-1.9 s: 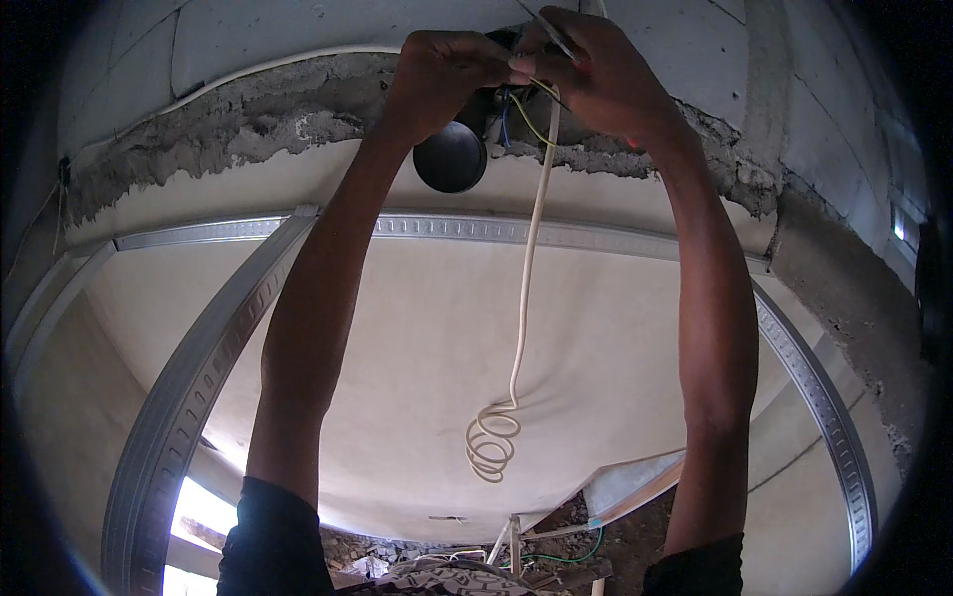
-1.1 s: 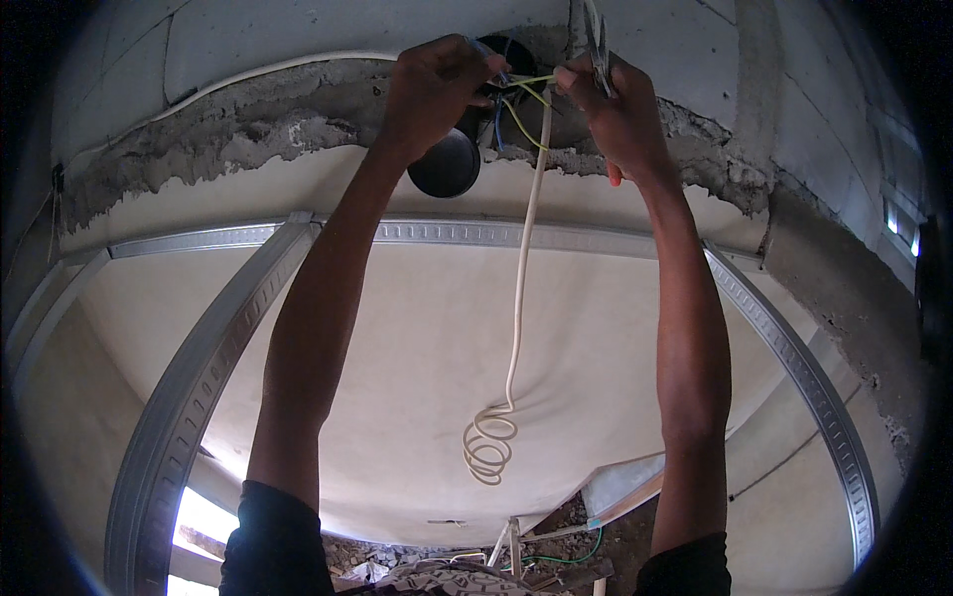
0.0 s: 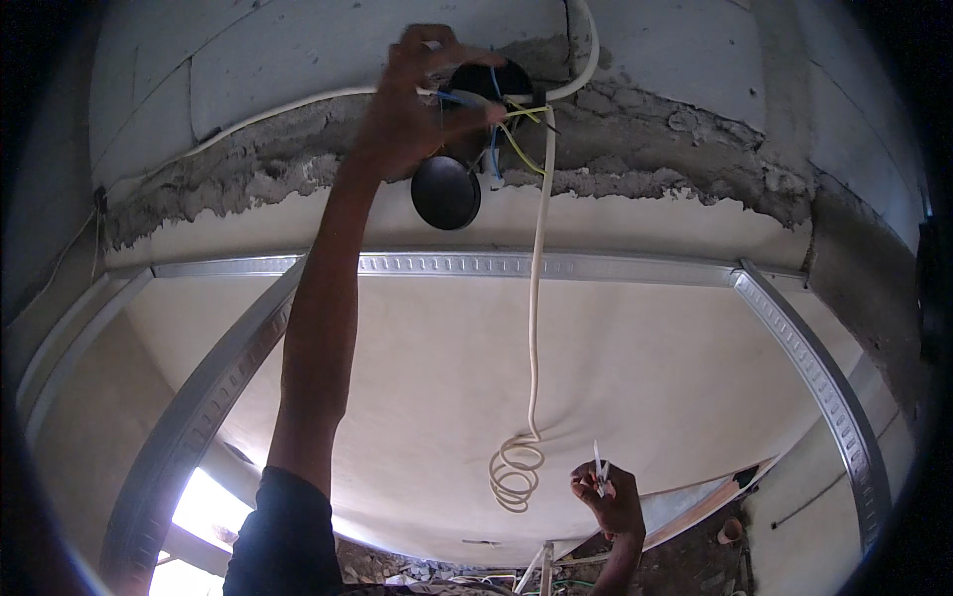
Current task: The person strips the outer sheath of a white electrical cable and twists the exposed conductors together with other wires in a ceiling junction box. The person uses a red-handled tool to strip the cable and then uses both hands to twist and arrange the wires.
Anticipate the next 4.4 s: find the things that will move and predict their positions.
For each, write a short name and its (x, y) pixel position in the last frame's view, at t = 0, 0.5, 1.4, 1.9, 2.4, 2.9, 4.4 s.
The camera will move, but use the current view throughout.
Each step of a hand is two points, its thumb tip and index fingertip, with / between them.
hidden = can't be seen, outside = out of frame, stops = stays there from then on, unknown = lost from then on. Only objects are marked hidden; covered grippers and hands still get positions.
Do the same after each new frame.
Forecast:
red-handled scissors: (600, 477) (588, 501) (641, 403) (637, 177) (585, 117) (567, 84) (548, 73)
left hand: (494, 119)/(490, 71) (518, 127)/(526, 104) (480, 106)/(467, 85) (496, 109)/(486, 119) (503, 106)/(491, 107) (498, 101)/(506, 75) (487, 103)/(493, 80)
right hand: (572, 486)/(577, 479) (563, 506)/(566, 498) (610, 395)/(613, 388) (580, 149)/(601, 136) (544, 106)/(570, 130) (545, 92)/(565, 121) (518, 69)/(530, 88)

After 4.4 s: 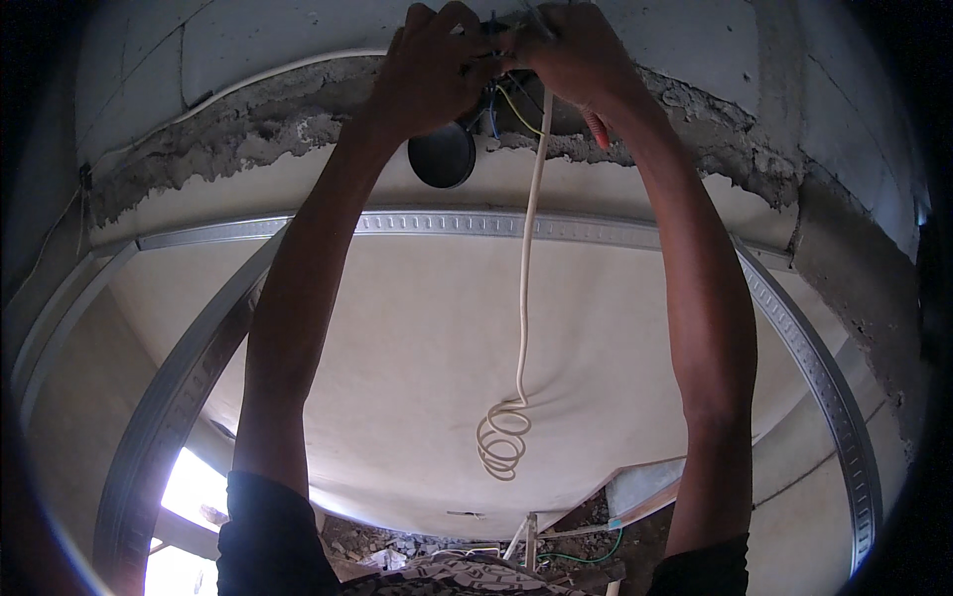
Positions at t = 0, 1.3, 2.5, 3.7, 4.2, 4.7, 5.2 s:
red-handled scissors: (554, 42) (584, 110) (580, 101) (582, 101) (595, 113) hidden hidden
white cable with coiled end: (524, 295) (572, 288) (577, 287) (570, 285) (576, 289) hidden hidden
left hand: (489, 67)/(497, 46) (510, 99)/(515, 80) (515, 77)/(538, 39) (518, 27)/(505, 25) (524, 2)/outside unknown
right hand: (526, 36)/(535, 55) (558, 115)/(561, 103) (559, 111)/(568, 112) stops

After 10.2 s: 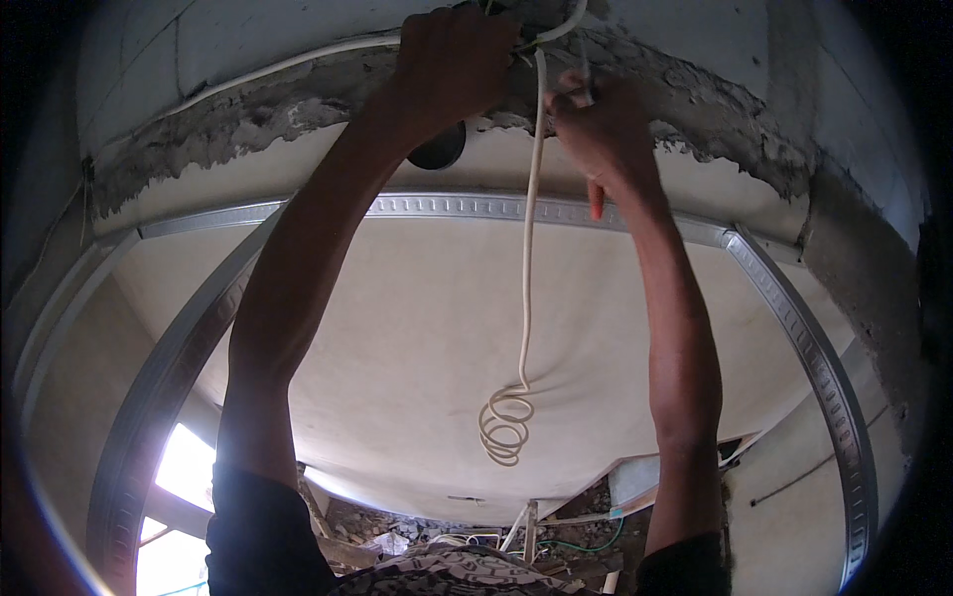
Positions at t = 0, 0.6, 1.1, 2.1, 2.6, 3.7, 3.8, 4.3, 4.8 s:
red-handled scissors: (588, 97) (586, 88) (590, 63) (574, 52) (552, 66) (625, 110) (604, 102) (582, 48) (635, 60)
white cable with coiled end: (527, 279) (595, 278) (656, 272) (600, 271) (582, 248) (630, 245) (611, 243) (603, 236) (603, 235)
bunch of blue and yellow wires: (518, 45) (506, 45) (515, 41) (514, 35) hidden hidden hidden (473, 46) (477, 48)
left hand: (501, 61)/(503, 39) (493, 57)/(492, 38) (503, 60)/(487, 64) (504, 55)/(495, 62) (476, 62)/(483, 48) (539, 69)/(540, 48) (540, 76)/(537, 59) (413, 65)/(407, 47) (399, 101)/(382, 79)
right hand: (550, 91)/(563, 86) (559, 91)/(559, 69) (572, 64)/(576, 77) (555, 43)/(555, 65) (521, 52)/(546, 64) (575, 66)/(602, 55) (578, 65)/(603, 69) (545, 44)/(562, 63) (588, 35)/(600, 53)

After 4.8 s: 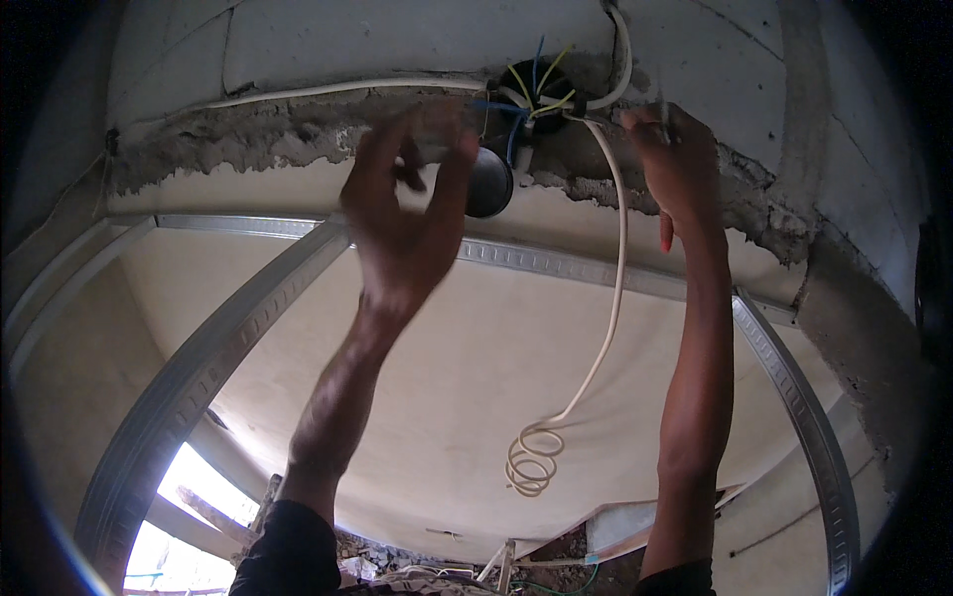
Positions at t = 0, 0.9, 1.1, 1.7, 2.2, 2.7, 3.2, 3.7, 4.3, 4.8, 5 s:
red-handled scissors: (667, 137) (493, 538) (546, 530) (598, 480) (575, 473) (571, 470) (591, 441) (633, 134) (565, 49) (526, 38) (525, 38)
bunch of blue and yellow wires: (529, 109) (529, 109) (529, 109) (529, 109) (529, 109) (529, 109) (529, 109) (529, 109) (511, 101) (512, 91) (511, 89)
left hand: (466, 152)/(453, 127) (433, 293)/(421, 268) (504, 365)/(497, 353) (550, 520)/(560, 492) (527, 498)/(531, 492) (509, 502)/(516, 501) (511, 461)/(517, 457) (461, 109)/(460, 101) (488, 92)/(492, 89) (503, 72)/(503, 77) (502, 67)/(506, 74)
right hand: (631, 110)/(636, 125) (476, 547)/(482, 536) (518, 530)/(521, 526) (623, 457)/(601, 471) (592, 454)/(572, 467) (584, 457)/(545, 463) (567, 438)/(549, 422) (578, 124)/(572, 123) (535, 62)/(541, 69) (507, 61)/(525, 66) (513, 64)/(534, 64)

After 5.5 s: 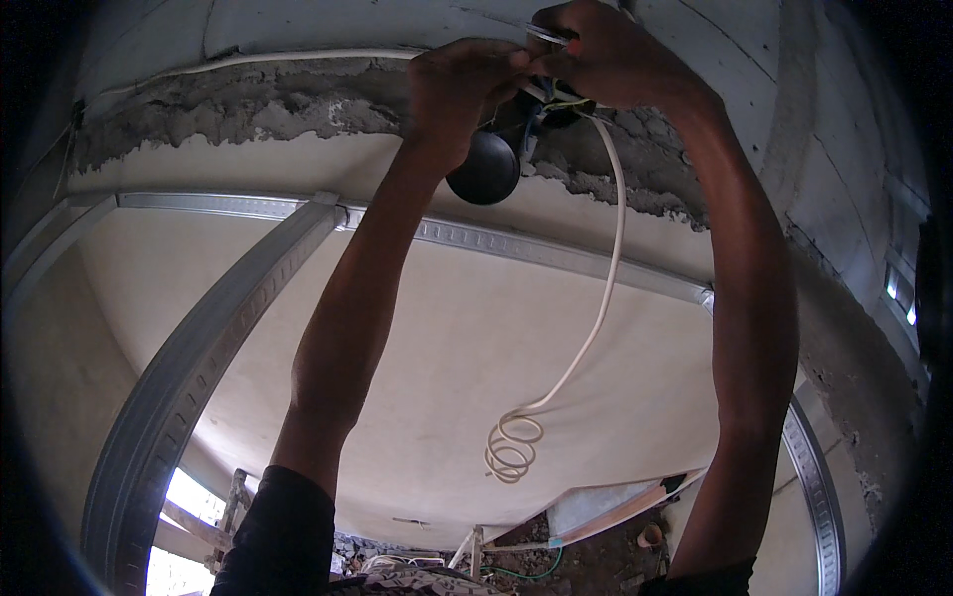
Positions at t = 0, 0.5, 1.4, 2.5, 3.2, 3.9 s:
red-handled scissors: (567, 43) (564, 52) (562, 60) (563, 151) (603, 161) (603, 170)
bunch of blue and yellow wires: (543, 86) (538, 94) (529, 96) (535, 101) stops
left hand: (519, 61)/(520, 55) (514, 80)/(517, 75) (497, 83)/(492, 69) (498, 118)/(496, 97) (514, 130)/(503, 106) (502, 102)/(500, 103)
right hand: (543, 61)/(567, 68) (542, 67)/(563, 72) (562, 79)/(573, 68) (526, 142)/(521, 154) (574, 150)/(573, 164) (575, 152)/(569, 164)

